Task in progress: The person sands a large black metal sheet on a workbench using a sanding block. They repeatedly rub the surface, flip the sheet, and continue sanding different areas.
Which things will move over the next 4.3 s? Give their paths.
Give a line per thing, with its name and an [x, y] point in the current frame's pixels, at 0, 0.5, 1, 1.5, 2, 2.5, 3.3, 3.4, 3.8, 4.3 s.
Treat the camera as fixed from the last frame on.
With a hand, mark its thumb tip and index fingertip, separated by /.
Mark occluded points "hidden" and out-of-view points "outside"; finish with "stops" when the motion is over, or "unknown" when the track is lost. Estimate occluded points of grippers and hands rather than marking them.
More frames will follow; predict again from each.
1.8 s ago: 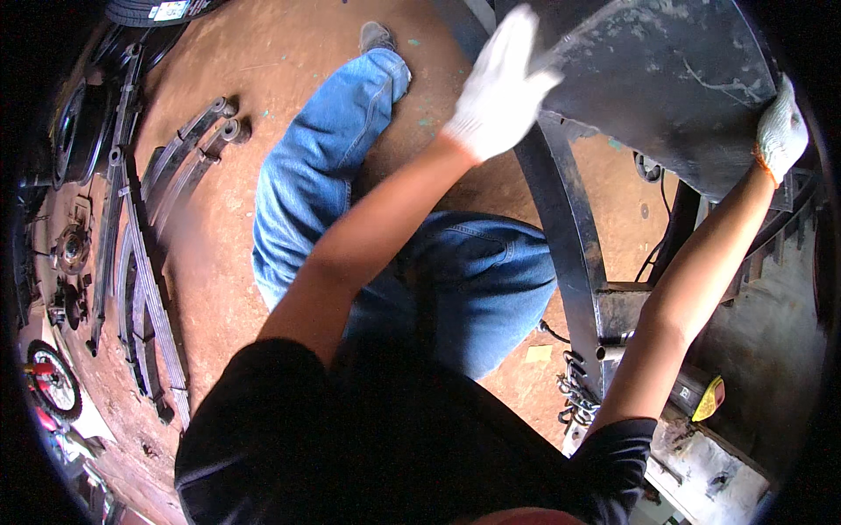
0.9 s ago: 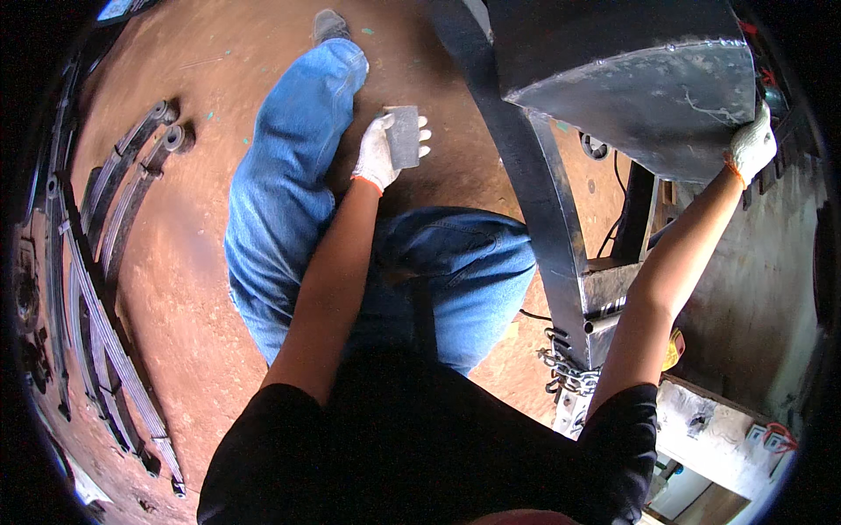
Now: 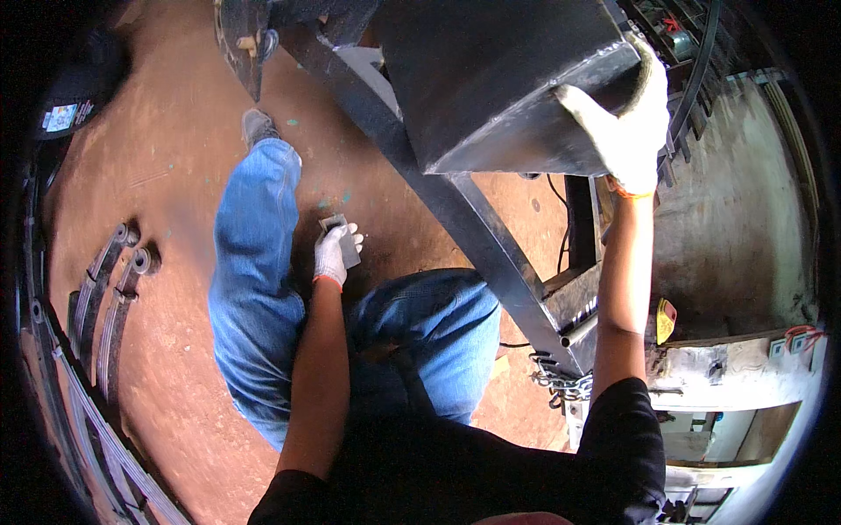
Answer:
gray sanding block: [343, 241] [341, 242] [339, 242] [342, 244] [342, 243] [354, 232] [549, 185] [567, 188] [581, 179] [576, 182]
left hand: [338, 225]/[346, 223] [338, 228]/[345, 225] [340, 227]/[343, 224] [343, 227]/[345, 225] [343, 227]/[345, 226] [342, 207]/[360, 207] [466, 193]/[480, 160] [485, 159]/[502, 132] [587, 34]/[564, 10] [592, 47]/[564, 29]
right hand: [566, 80]/[624, 37] [597, 44]/[609, 50] [551, 69]/[608, 58] [530, 84]/[620, 35] [436, 186]/[428, 149] [457, 225]/[450, 171] [565, 184]/[546, 165] [583, 184]/[567, 165] [599, 175]/[595, 165] [600, 173]/[591, 159]

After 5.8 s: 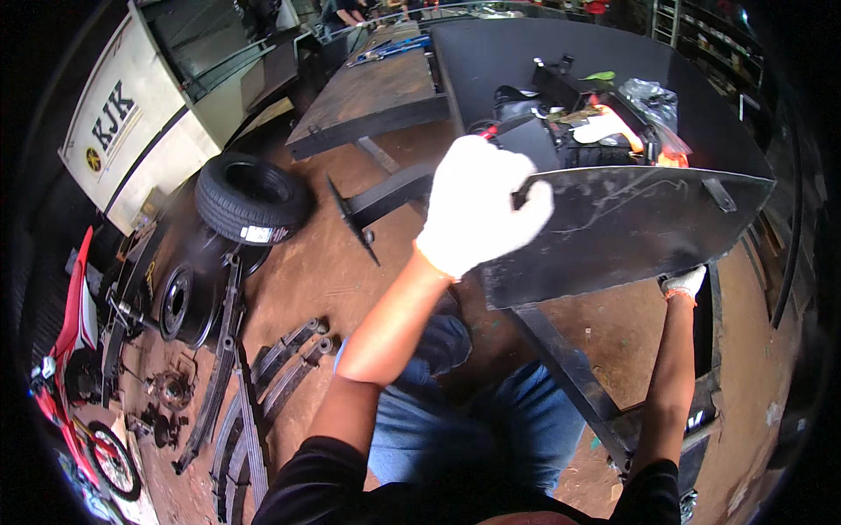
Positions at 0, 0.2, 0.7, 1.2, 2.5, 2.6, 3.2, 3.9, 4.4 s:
gray sanding block: [665, 281] [669, 285] hidden hidden hidden hidden hidden hidden [648, 289]
left hand: [531, 195]/[515, 190] [536, 195]/[523, 184] [521, 188]/[518, 174] [503, 200]/[501, 179] [542, 208]/[536, 197] [539, 207]/[532, 197] [544, 204]/[526, 206] stops
right hand: [693, 251]/[679, 234] [698, 248]/[684, 230] [705, 250]/[694, 229] [700, 234]/[671, 223] [703, 245]/[687, 235] [700, 242]/[683, 233] [696, 236]/[671, 226] [694, 241]/[673, 230] [690, 253]/[661, 239]

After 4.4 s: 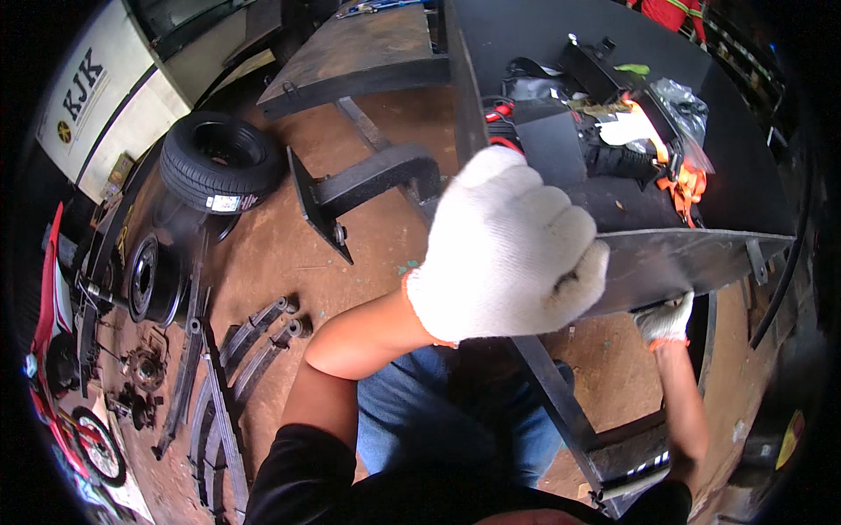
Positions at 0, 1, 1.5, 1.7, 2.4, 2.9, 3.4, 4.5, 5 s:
gray sanding block: [649, 310] [664, 308] [689, 299] [666, 309] [644, 309] [642, 310] [678, 304] [614, 317] hidden
left hand: [585, 251]/[562, 251] [572, 250]/[578, 237] [566, 254]/[578, 235] [572, 250]/[582, 234] [577, 251]/[578, 235] [583, 255]/[573, 242] [579, 256]/[575, 240] [584, 253]/[556, 253] [584, 252]/[561, 245]
right hand: [700, 284]/[672, 259] [699, 276]/[682, 258] [715, 271]/[692, 251] [703, 275]/[681, 256] [688, 277]/[664, 254] [686, 277]/[662, 254] [697, 274]/[677, 254] [653, 272]/[629, 255] [716, 278]/[707, 262]

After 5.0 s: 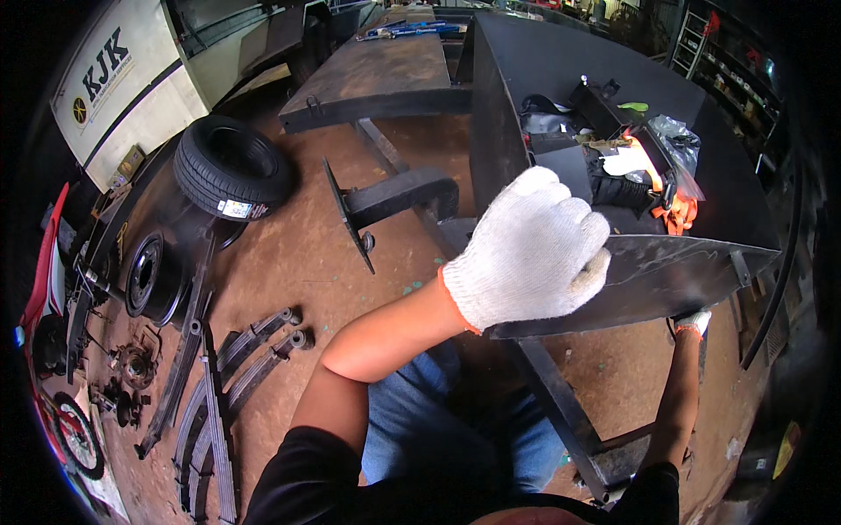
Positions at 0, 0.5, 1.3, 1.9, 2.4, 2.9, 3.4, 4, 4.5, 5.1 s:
left hand: [591, 255]/[572, 250] [587, 256]/[570, 251] [580, 260]/[582, 245] [576, 257]/[588, 242] [579, 261]/[589, 241] [573, 259]/[583, 241] [580, 260]/[584, 243] [587, 257]/[585, 245] [590, 257]/[580, 248] [581, 259]/[583, 246]
right hand: [703, 296]/[694, 282] [692, 302]/[690, 291] [673, 294]/[664, 281] [698, 291]/[684, 278] [695, 293]/[677, 277] [684, 293]/[674, 276] [674, 298]/[663, 283] [664, 288]/[665, 282] [656, 291]/[657, 282] [651, 299]/[649, 289]

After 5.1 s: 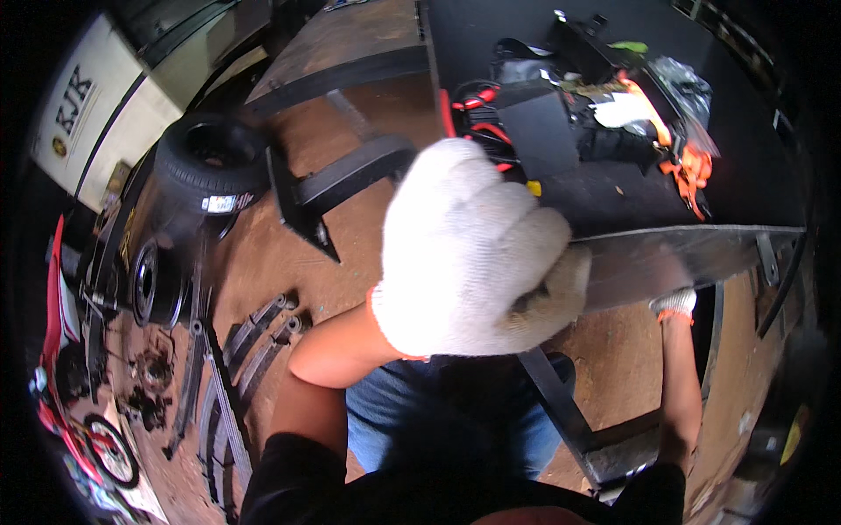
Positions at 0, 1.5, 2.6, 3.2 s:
gray sanding block: hidden hidden [680, 314] [684, 338]
left hand: [546, 257]/[545, 243] [478, 212]/[477, 177] unknown
right hand: [662, 264]/[660, 251] [696, 254]/[679, 238] [689, 311]/[687, 304] [681, 338]/[687, 327]

